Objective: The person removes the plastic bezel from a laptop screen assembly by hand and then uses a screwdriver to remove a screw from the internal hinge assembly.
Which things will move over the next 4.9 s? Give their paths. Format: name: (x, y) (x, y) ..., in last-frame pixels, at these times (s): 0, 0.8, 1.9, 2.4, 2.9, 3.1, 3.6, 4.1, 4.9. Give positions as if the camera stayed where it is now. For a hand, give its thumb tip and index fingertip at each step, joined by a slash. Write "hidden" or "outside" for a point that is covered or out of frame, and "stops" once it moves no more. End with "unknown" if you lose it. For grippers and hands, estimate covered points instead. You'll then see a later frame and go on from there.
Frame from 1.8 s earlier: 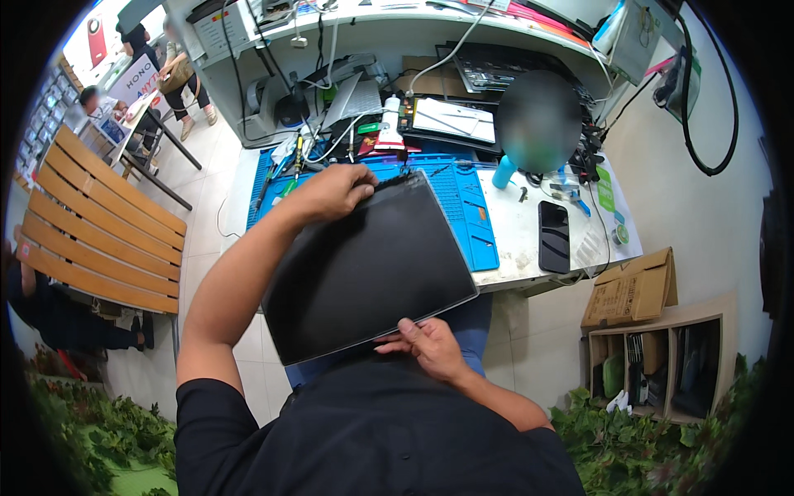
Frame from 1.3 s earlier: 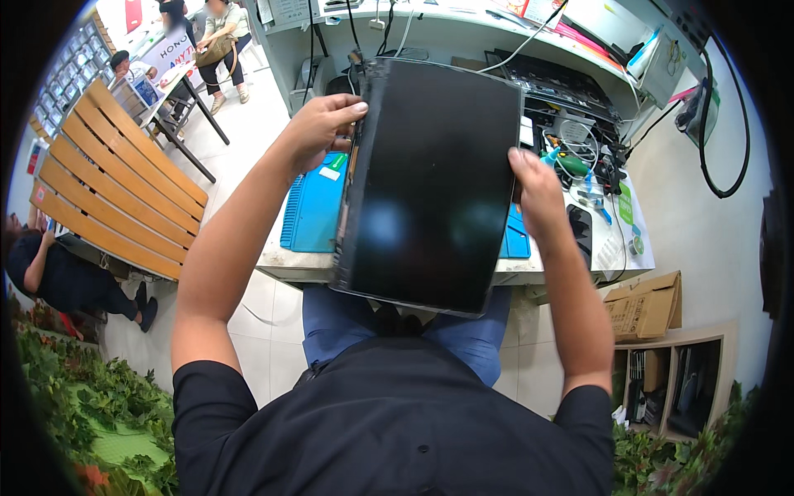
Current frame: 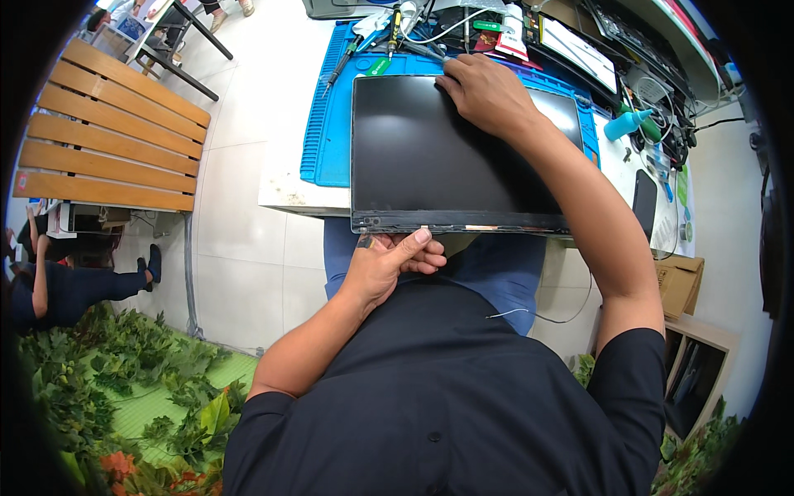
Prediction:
left hand: (421, 229)/(431, 232) (364, 271)/(349, 243) (369, 252)/(382, 240) (373, 235)/(379, 220) (369, 249)/(388, 234) (380, 241)/(390, 225) (365, 239)/(363, 224) (362, 247)/(364, 232) (377, 251)/(376, 246)
right hand: (439, 81)/(453, 77) (421, 259)/(417, 229) (404, 238)/(410, 234) (406, 240)/(411, 233) unknown

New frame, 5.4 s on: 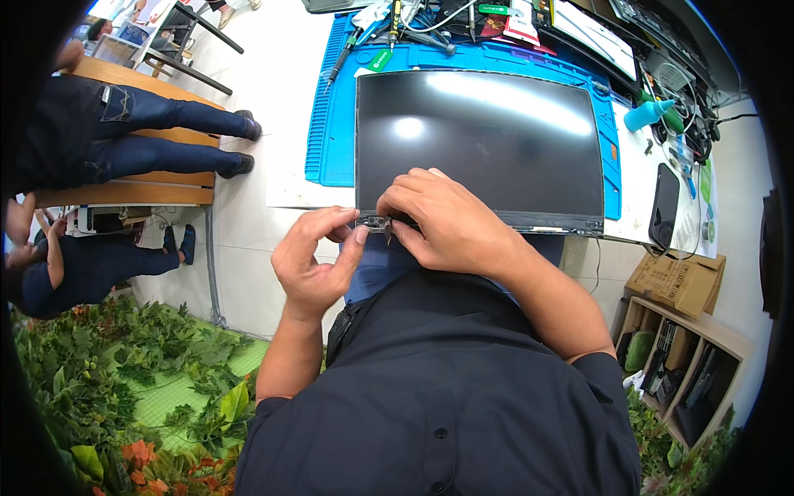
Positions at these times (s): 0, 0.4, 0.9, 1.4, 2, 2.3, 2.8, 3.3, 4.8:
left hand: (367, 233)/(357, 217) (380, 244)/(379, 220) (388, 240)/(388, 221) (391, 241)/(389, 222) (377, 244)/(375, 224) (374, 242)/(373, 225) (372, 238)/(371, 223) (368, 248)/(358, 220) (373, 240)/(367, 222)
right hand: (398, 227)/(393, 219) (409, 207)/(402, 203) (423, 226)/(408, 212) (417, 238)/(404, 216) stops

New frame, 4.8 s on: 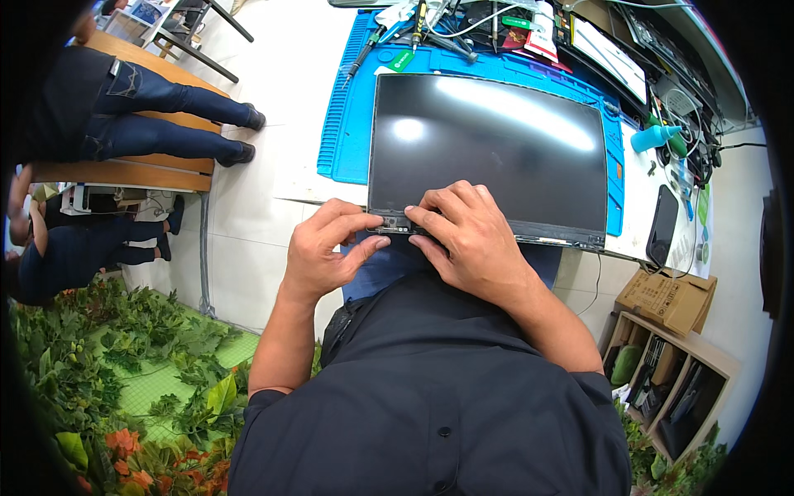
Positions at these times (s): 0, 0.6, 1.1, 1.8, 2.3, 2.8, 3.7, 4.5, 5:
left hand: (381, 240)/(377, 221) (382, 237)/(384, 221) (379, 238)/(377, 219) (365, 226)/(357, 211) (375, 220)/(355, 209) (367, 221)/(348, 210) (366, 219)/(351, 205) (363, 202)/(348, 189) (368, 204)/(349, 188)
right hand: (422, 240)/(416, 213) (422, 239)/(415, 214) (415, 240)/(410, 218) (420, 238)/(405, 225) (415, 240)/(404, 226) (405, 243)/(403, 231) (402, 243)/(401, 230) (412, 243)/(407, 227) (416, 249)/(406, 228)

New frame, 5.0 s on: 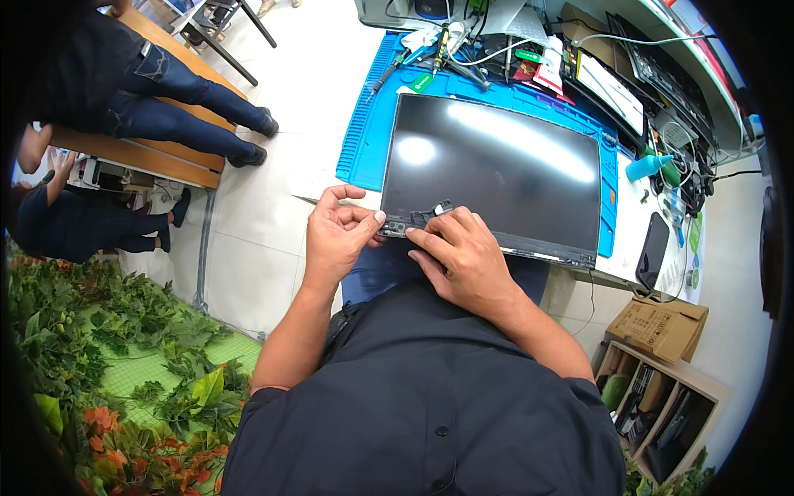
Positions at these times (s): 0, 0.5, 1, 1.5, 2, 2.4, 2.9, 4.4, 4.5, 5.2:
black and green precision screwdriver: (386, 73) (386, 73) (386, 73) (386, 73) (386, 73) (386, 73) (360, 61) hidden hidden (386, 222)
left hand: (379, 211)/(362, 194) (372, 209)/(362, 192) (382, 215)/(365, 193) (376, 240)/(373, 220) (385, 248)/(383, 214) (354, 82)/(361, 74) (366, 68)/(360, 56) (382, 231)/(385, 215) stops
right hand: (420, 256)/(413, 234) (420, 256)/(414, 234) (421, 256)/(416, 236) (432, 279)/(430, 266) (485, 331)/(458, 297) (496, 305)/(480, 288) (418, 292)/(411, 262) (402, 238)/(392, 227) stops

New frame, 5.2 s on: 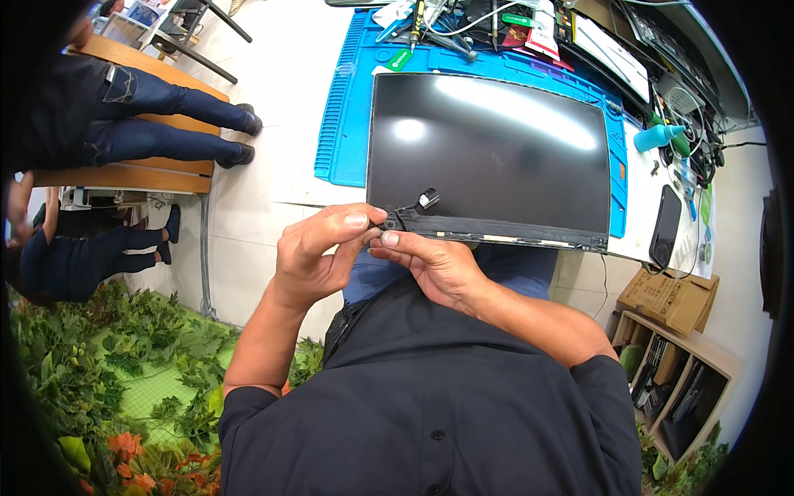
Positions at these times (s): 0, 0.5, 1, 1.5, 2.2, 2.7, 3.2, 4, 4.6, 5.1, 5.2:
black and green precision screwdriver: (372, 224) (363, 216) (361, 216) (362, 217) (356, 219) (354, 217) (352, 218) (300, 118) (322, 24) (330, 17) (332, 17)
left hand: (372, 233)/(364, 215) (377, 230)/(356, 200) (365, 223)/(361, 185) (370, 225)/(374, 183) (368, 226)/(364, 185) (366, 227)/(364, 185) (369, 229)/(359, 181) (326, 117)/(278, 75) (337, 16)/(328, 20) (354, 17)/(334, 13) (359, 22)/(334, 12)
right hand: (392, 235)/(378, 226) (392, 235)/(379, 224) (394, 233)/(380, 222) (394, 234)/(384, 226) (405, 244)/(384, 232) (403, 251)/(378, 233) (397, 261)/(373, 243) (397, 270)/(371, 265) (405, 280)/(380, 274) stops

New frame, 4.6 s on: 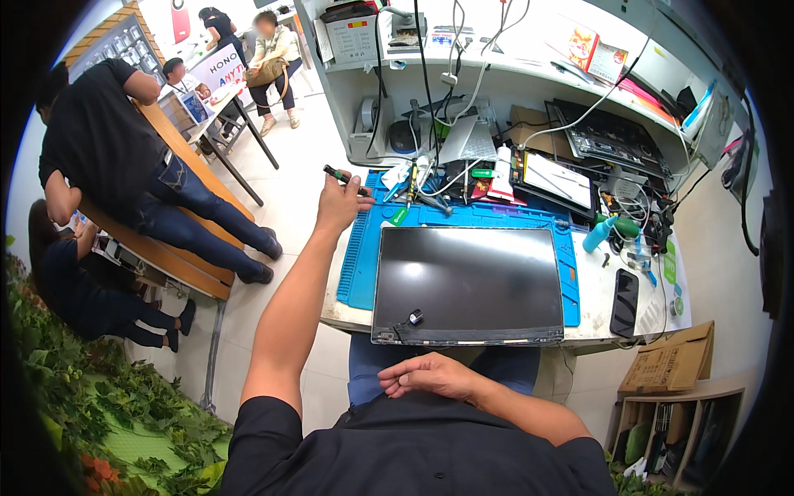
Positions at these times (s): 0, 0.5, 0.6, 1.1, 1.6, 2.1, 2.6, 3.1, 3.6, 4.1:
black and green precision screwdriver: (346, 180) (351, 174) (353, 174) (353, 174) (343, 270) (362, 325) hidden hidden hidden hidden
left hand: (357, 175)/(350, 177) (369, 176)/(355, 170) (372, 181)/(355, 169) (377, 191)/(355, 168) (369, 284)/(350, 247) (380, 337)/(353, 297) (380, 343)/(383, 328) (385, 340)/(389, 328) (387, 338)/(390, 318) (388, 340)/(390, 319)
right hand: (401, 378)/(381, 375) (402, 379)/(383, 375) (401, 379)/(383, 375) (401, 372)/(383, 371) (390, 355)/(382, 344) (391, 345)/(384, 340) stops

